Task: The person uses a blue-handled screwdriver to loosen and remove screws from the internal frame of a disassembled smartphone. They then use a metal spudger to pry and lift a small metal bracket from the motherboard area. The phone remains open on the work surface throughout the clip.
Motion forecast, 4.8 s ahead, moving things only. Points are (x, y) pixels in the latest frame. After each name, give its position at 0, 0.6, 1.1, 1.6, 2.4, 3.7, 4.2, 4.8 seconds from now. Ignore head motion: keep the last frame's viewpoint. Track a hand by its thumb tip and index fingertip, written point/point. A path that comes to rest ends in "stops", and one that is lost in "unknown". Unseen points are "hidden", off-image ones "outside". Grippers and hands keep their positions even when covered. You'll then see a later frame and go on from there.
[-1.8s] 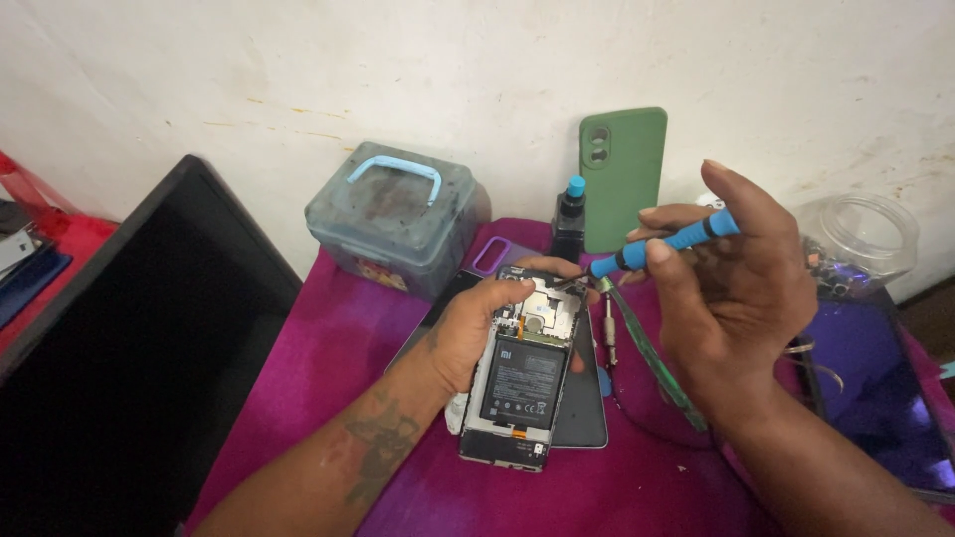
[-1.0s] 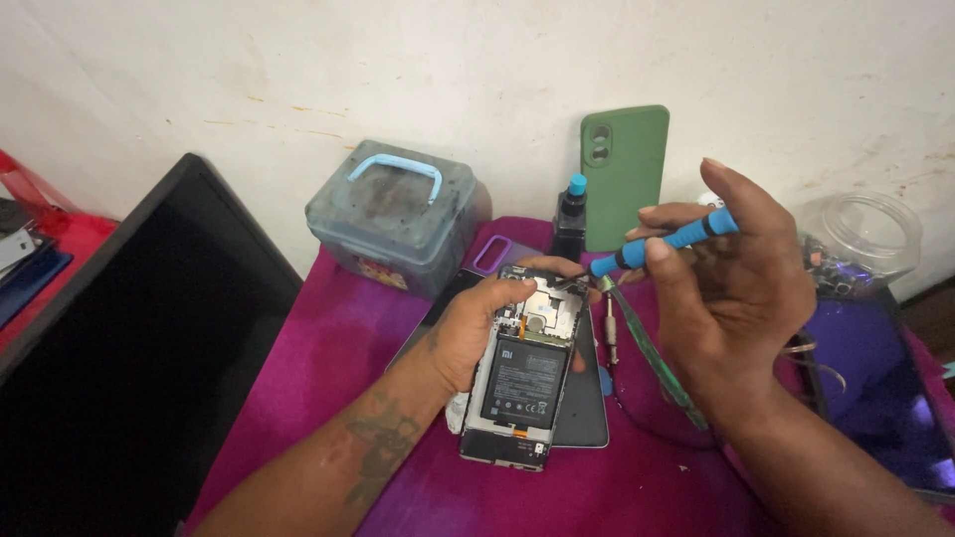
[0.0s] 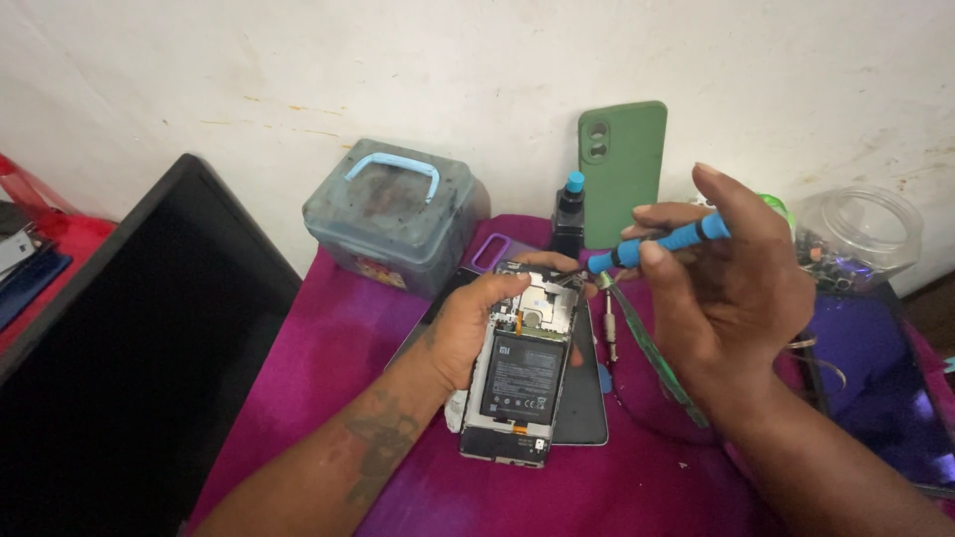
opened smartphone with exposed battery: (522, 364) (508, 338) (511, 339) (511, 338) (514, 342) (522, 351) stops
blue-handled screwdriver: (646, 249) (682, 228) (677, 237) (672, 238) (598, 284) (598, 275) stops
left hand: (527, 281)/(574, 268) (511, 295)/(529, 255) (519, 296)/(535, 259) (520, 295)/(535, 257) (522, 288)/(539, 256) (534, 288)/(559, 277) (536, 291)/(557, 285) (535, 290)/(567, 284)
right hand: (653, 240)/(704, 177) (703, 211)/(761, 136) (685, 222)/(744, 150) (680, 223)/(737, 153) (596, 289)/(590, 247) (599, 260)/(599, 248) (592, 259)/(587, 234) (607, 272)/(605, 221)

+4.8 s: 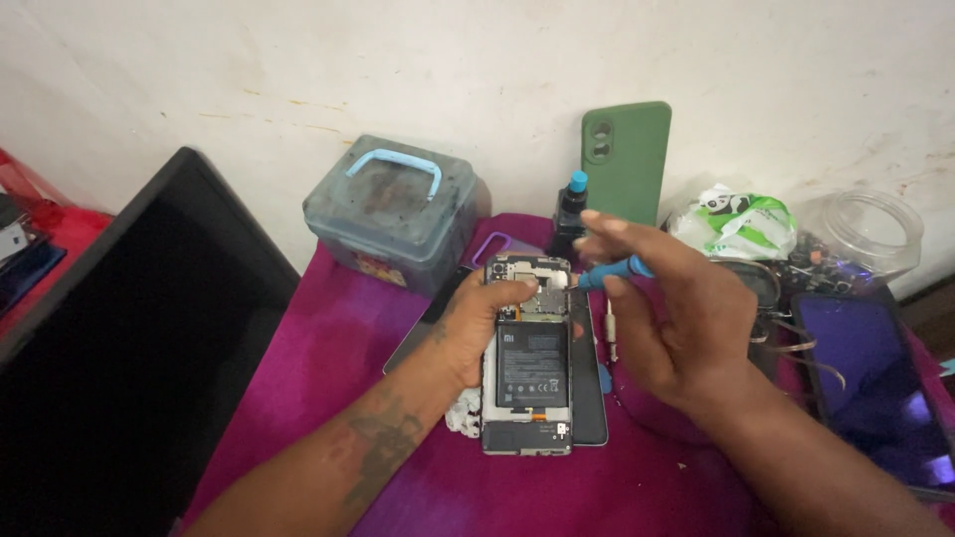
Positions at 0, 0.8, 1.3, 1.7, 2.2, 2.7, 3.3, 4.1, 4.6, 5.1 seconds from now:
left hand: (538, 290)/(570, 285) (536, 290)/(538, 282) (534, 296)/(560, 290) (535, 294)/(530, 288) (533, 300)/(524, 294) (536, 304)/(539, 292) (534, 302)/(539, 294) (534, 301)/(552, 302) (533, 302)/(565, 294) (530, 298)/(564, 303)
right hand: (612, 274)/(612, 223) (612, 265)/(618, 213) (614, 264)/(623, 196) (605, 254)/(615, 213) (611, 264)/(610, 213) (610, 268)/(611, 204) (604, 266)/(615, 208) (605, 267)/(601, 205) (606, 266)/(619, 200) (608, 267)/(641, 184)

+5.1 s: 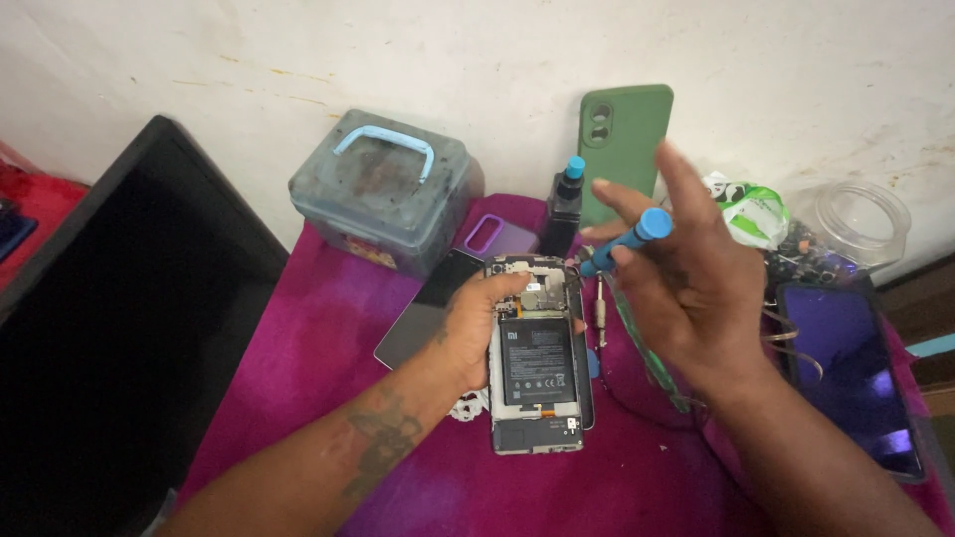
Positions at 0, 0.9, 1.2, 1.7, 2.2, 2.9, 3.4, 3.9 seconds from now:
opened smartphone with exposed battery: (534, 352) (533, 353) (532, 355) (531, 360) (534, 379) (537, 398) (541, 417) (542, 418)
blue-handled screwdriver: (615, 251) (632, 251) (650, 248) (697, 222) (706, 211) (707, 207) (672, 227) (662, 231)
left hand: (530, 277)/(564, 282) (527, 276)/(567, 284) (528, 280)/(565, 285) (530, 291)/(551, 262) (542, 309)/(571, 279) (549, 339)/(583, 269) (556, 357)/(589, 292) (555, 351)/(576, 300)
right hand: (622, 249)/(667, 158) (623, 248)/(657, 165) (635, 246)/(675, 159) (701, 201)/(773, 95) (720, 180)/(764, 96) (713, 178)/(759, 107) (661, 198)/(687, 128) (652, 204)/(670, 135)

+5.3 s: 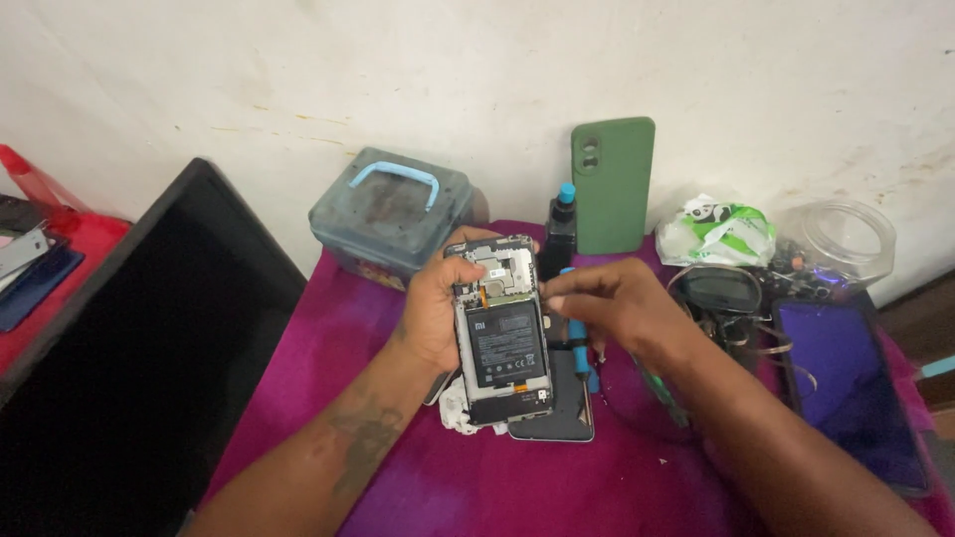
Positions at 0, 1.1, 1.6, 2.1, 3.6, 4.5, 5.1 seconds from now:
opened smartphone with exposed battery: (500, 330) (518, 319) (532, 329) (529, 325) (540, 326) stops
blue-handled screwdriver: (579, 352) (579, 352) (579, 352) (661, 283) (646, 250) stops
left hand: (491, 269)/(508, 239) (538, 302)/(529, 294) (562, 324)/(556, 313) (544, 323)/(545, 304) (553, 322)/(552, 305) stops
right hand: (553, 308)/(539, 292) (541, 328)/(551, 335) (562, 333)/(563, 338) (655, 251)/(646, 227) (654, 257)/(689, 207) (654, 254)/(683, 203) (646, 249)/(673, 202)

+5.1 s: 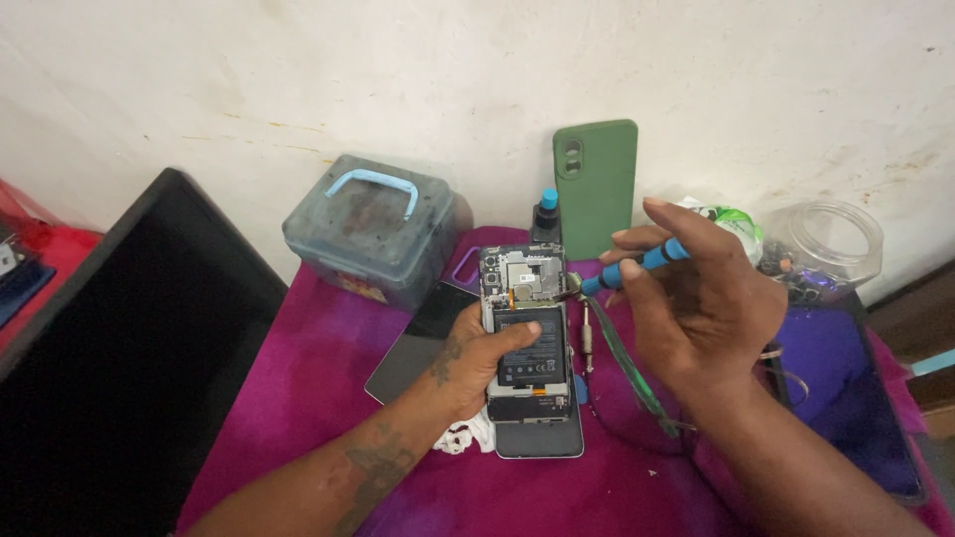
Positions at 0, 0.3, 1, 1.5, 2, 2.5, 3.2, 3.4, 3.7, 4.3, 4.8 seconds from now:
blue-handled screwdriver: (621, 272) (622, 271) (620, 273) (577, 296) hidden hidden hidden hidden hidden (567, 293) (572, 285)
right hand: (629, 257)/(655, 207) (630, 257)/(656, 207) (626, 257)/(649, 214) (592, 300)/(583, 273) (581, 305)/(544, 284) (576, 288)/(566, 262) (574, 287)/(567, 264) (575, 284)/(563, 265) (571, 285)/(559, 266) (574, 288)/(554, 259) (582, 275)/(564, 252)

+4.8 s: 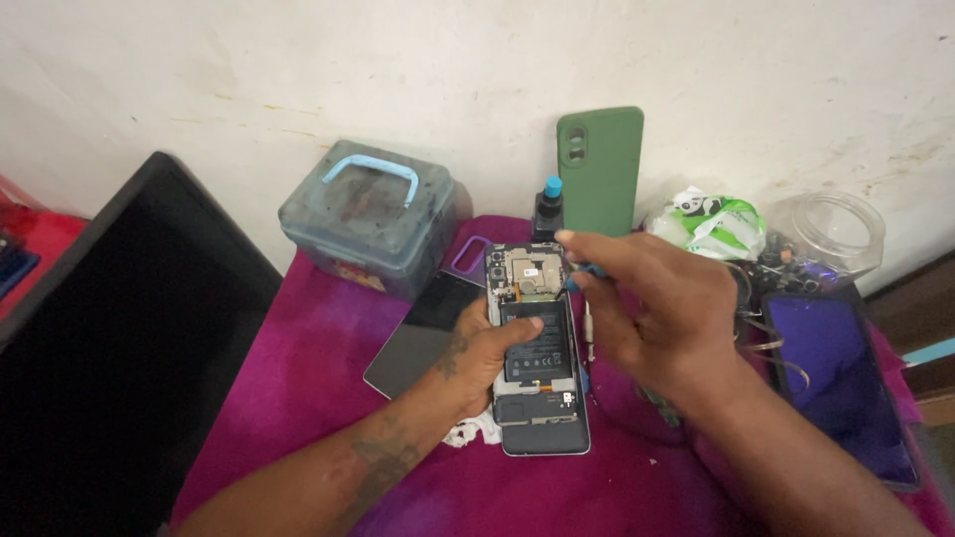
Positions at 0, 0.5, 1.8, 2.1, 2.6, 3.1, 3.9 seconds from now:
right hand: (585, 266)/(568, 242) (598, 262)/(597, 197) (588, 275)/(572, 242) (588, 271)/(573, 237) (591, 276)/(576, 236) (594, 265)/(612, 198) (596, 264)/(614, 215)

